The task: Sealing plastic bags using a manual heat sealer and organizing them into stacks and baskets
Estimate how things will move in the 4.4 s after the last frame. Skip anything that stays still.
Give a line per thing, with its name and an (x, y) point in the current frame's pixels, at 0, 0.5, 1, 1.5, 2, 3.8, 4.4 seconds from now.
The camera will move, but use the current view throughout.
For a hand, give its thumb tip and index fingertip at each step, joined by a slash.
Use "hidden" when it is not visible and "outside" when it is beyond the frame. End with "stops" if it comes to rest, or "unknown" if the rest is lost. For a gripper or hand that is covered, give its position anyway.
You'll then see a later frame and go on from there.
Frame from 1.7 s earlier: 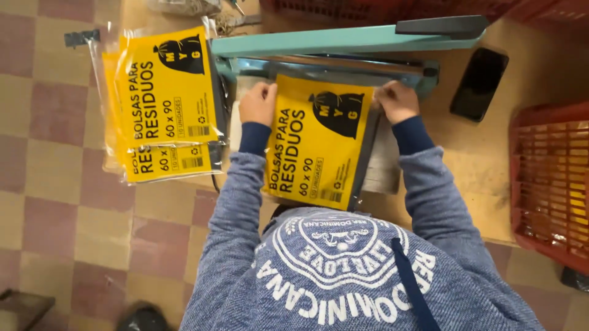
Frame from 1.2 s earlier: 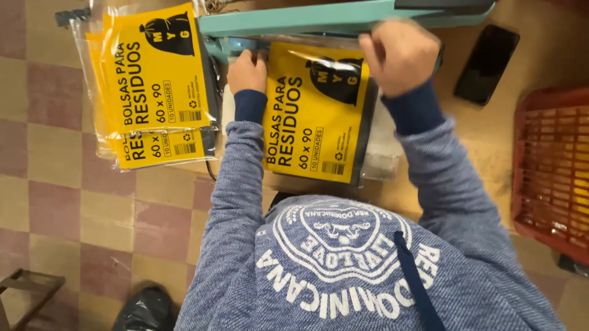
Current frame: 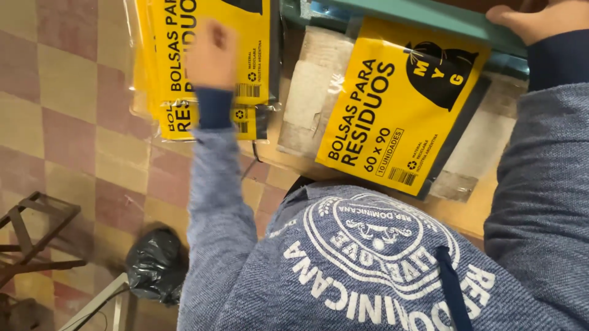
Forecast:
yellow garbage bag package: (403, 109) (403, 109) (403, 109) (399, 105) (383, 98) (549, 177) (549, 177)
yellow garbage bag package: (221, 41) (209, 30) (228, 15) (227, 100) (388, 228) (408, 141) (408, 141)
teal heat sealer: (433, 18) (428, 14) (422, 10) (476, 8) stops
left hand: (233, 31)/(228, 37) outside outside (71, 121)/(106, 125) (278, 242)/(261, 227) outside (418, 273)/(381, 258)

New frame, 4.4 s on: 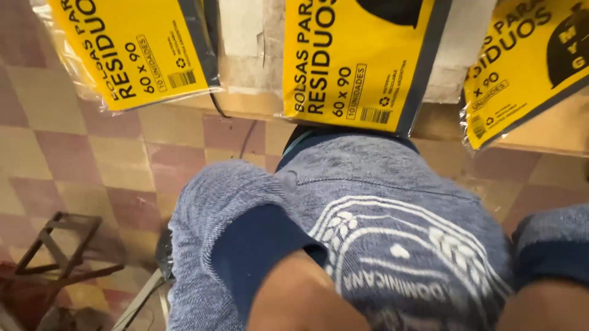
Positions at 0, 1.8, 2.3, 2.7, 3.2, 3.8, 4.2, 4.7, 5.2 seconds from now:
yellow garbage bag package: (538, 60) (538, 60) (538, 60) (538, 60) (535, 56) (547, 67) (459, 108) stops
yellow garbage bag package: (357, 51) (357, 51) (357, 51) (356, 42) (353, 29) (344, 31) (352, 26) (354, 21) (354, 15)

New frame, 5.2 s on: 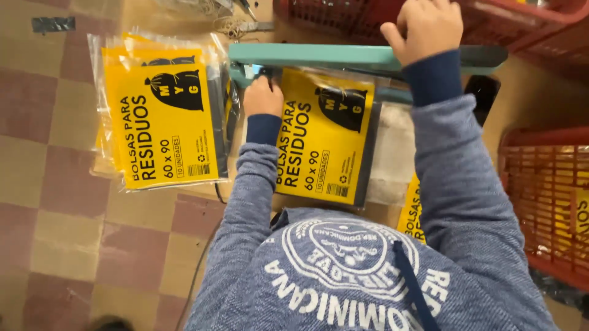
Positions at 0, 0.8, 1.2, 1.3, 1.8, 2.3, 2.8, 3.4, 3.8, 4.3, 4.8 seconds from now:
yellow garbage bag package: (324, 136) (323, 138) (323, 138) (323, 138) (323, 138) (334, 126) (419, 166) (490, 180) stops
yellow garbage bag package: (166, 124) (166, 124) (160, 116) (152, 118) (173, 110) (192, 120) (328, 166) (316, 141) (330, 138) stops
teal heat sealer: (364, 58) (336, 75) (338, 66) (339, 68) (354, 71) (395, 48) stops
black smartphone: (483, 97) (483, 97) (483, 97) (483, 97) (483, 97) (483, 97) (483, 97) (473, 99) (494, 81) (431, 162) (432, 169)
left hand: (273, 82)/(268, 91) (196, 85)/(195, 91) (84, 86)/(81, 92) (85, 89)/(86, 93) (111, 82)/(110, 92) (117, 143)/(110, 145) (245, 148)/(246, 150) (271, 94)/(263, 98) (366, 140)/(366, 133) (394, 150)/(397, 150) (390, 152)/(395, 147)
right hand: (383, 32)/(402, 38) (373, 70)/(397, 63) (372, 68)/(397, 63) (371, 67)/(394, 63) (378, 63)/(396, 61) (361, 116)/(381, 121) (423, 165)/(429, 161) (439, 101)/(476, 106) (451, 95)/(497, 88) (405, 176)/(443, 152) (443, 201)/(437, 161)

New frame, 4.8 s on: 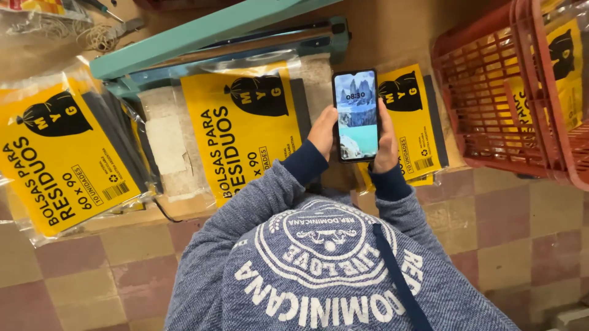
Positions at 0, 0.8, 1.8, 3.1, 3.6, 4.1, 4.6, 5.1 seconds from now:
black smartphone: (357, 116) (363, 107) (364, 102) (379, 77) (390, 21) (390, 16) stops
left hand: (336, 107)/(341, 100) (342, 127)/(347, 91) (344, 129)/(350, 87) (334, 129)/(334, 94) (201, 133)/(186, 121) (196, 110)/(180, 109) (191, 107)/(184, 114) (190, 105)/(185, 104)
right hand: (389, 143)/(377, 101) (366, 156)/(373, 110) (369, 152)/(374, 109) (414, 107)/(384, 80) (410, 31)/(405, 34) (407, 42)/(405, 29) (412, 34)/(408, 33) (289, 80)/(302, 51)

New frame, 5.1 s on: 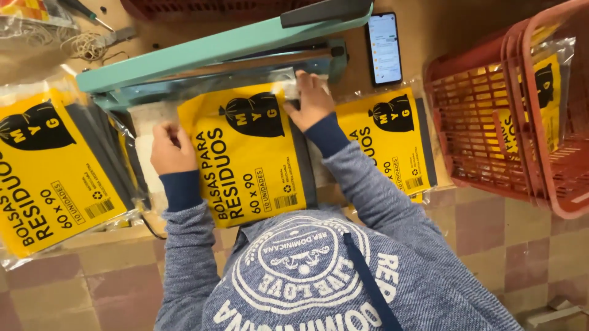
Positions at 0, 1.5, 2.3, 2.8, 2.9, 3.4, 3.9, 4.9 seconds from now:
yellow garbage bag package: (247, 154) (243, 154) (254, 143) (258, 141) (254, 145) (249, 157) (246, 155) (280, 148)
teal heat sealer: (225, 48) (225, 48) (225, 48) (247, 55) (234, 61) (224, 79) (220, 81) (212, 60)
left hand: (180, 131)/(175, 130) (165, 126)/(167, 133) (169, 99)/(168, 101) (175, 94)/(168, 101) (168, 101)/(166, 116) (182, 142)/(182, 149) (198, 142)/(181, 145) (241, 154)/(227, 187)
right hand: (284, 105)/(297, 77) (405, 32)/(405, 12) (298, 69)/(301, 69) (254, 33)/(285, 18) (257, 46)/(281, 28) (257, 63)/(280, 45) (258, 67)/(277, 49) (308, 134)/(331, 101)

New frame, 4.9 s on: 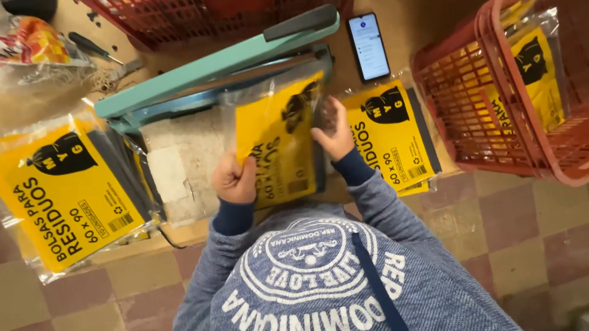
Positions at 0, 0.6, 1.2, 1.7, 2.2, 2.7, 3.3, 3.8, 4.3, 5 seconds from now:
yellow garbage bag package: (281, 140) (377, 152) (363, 146) stops
yellow garbage bag package: (72, 195) (72, 195) (72, 195) (94, 181) (98, 186) (71, 194) (243, 157) (240, 156) (249, 150) (252, 148)
left hand: (248, 150)/(237, 182) (223, 170)/(217, 187) (151, 200)/(153, 212) (55, 200)/(37, 212) (9, 195)/(18, 202) (57, 252)/(71, 241) (179, 153)/(179, 156) (175, 143)/(178, 150) (176, 126)/(177, 132) (174, 119)/(174, 129)
right hand: (312, 131)/(332, 98) (415, 144)/(436, 127) (378, 74)/(372, 55) (361, 113)/(362, 105) (322, 144)/(320, 143) (249, 179)/(243, 157) (279, 125)/(288, 115) (376, 54)/(368, 38) (305, 81)/(310, 77) (233, 58)/(253, 61)

